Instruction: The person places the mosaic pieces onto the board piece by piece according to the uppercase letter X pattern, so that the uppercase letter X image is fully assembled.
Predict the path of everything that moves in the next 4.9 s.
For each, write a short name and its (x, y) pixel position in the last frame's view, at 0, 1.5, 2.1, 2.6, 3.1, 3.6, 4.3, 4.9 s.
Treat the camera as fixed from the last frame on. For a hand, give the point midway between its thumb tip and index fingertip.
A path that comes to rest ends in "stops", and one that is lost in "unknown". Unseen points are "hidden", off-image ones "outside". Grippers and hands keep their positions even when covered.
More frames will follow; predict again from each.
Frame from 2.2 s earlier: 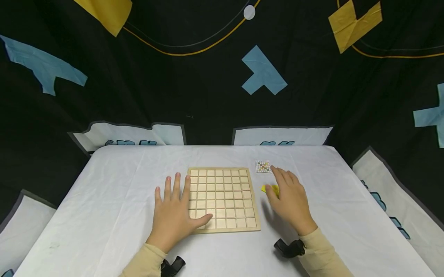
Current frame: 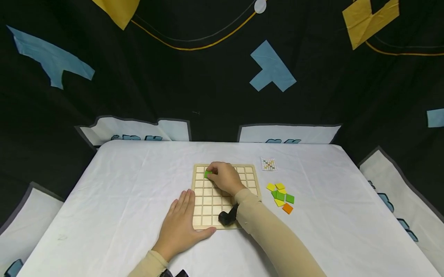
green square tile: (280, 196) (280, 196) (278, 194) (241, 184) (218, 181) stops
right hand: (202, 174) (273, 193) (272, 194) (236, 183) (213, 181) (212, 183) (230, 189) (275, 202)

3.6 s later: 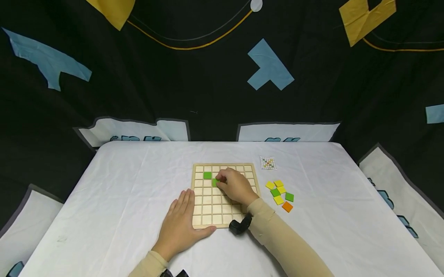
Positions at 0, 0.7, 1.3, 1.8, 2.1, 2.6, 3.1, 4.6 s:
orange square tile: (287, 207) (287, 207) (287, 206) (287, 206) (285, 204) (263, 190) (230, 190) (226, 191)
right hand: (211, 182) (229, 188) (275, 201) (282, 209) (279, 204) (256, 190) (224, 189) (265, 191)

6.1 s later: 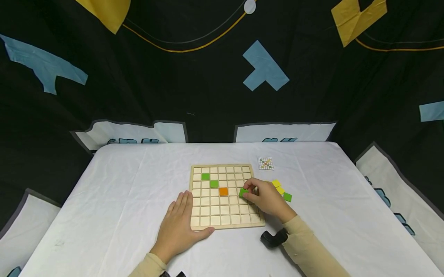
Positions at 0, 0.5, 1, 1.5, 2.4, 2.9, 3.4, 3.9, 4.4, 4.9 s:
green square tile: (243, 193) (233, 199) stops
green square tile: (287, 197) (287, 197) (287, 197) (287, 197) (278, 195) (247, 204) (243, 208) stops
right hand: (238, 193) (227, 198) (232, 204) (266, 195) (272, 195) (242, 204) (239, 208) stops

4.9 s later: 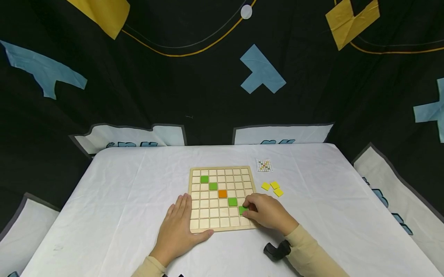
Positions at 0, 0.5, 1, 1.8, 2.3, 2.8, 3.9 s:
yellow square tile: (274, 185) (274, 185) (273, 185) (240, 177) stops
yellow square tile: (265, 186) (265, 186) (265, 186) (265, 186) (265, 186) (265, 186) (240, 181)
right hand: (238, 211) (256, 192) (269, 187) (236, 177) (232, 180) (253, 178) (234, 182)

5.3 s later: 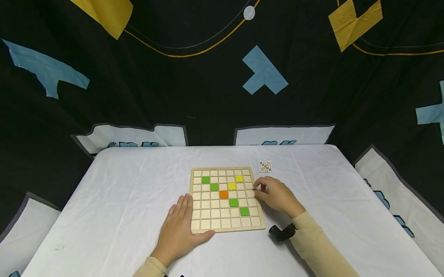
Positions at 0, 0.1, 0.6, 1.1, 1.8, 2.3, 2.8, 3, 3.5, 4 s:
yellow square tile: hidden hidden (279, 193) (257, 188) (216, 202) stops
right hand: (248, 190) (257, 189) (272, 195) (250, 189) (209, 201) (210, 206) (240, 199) (258, 198) (266, 202) unknown

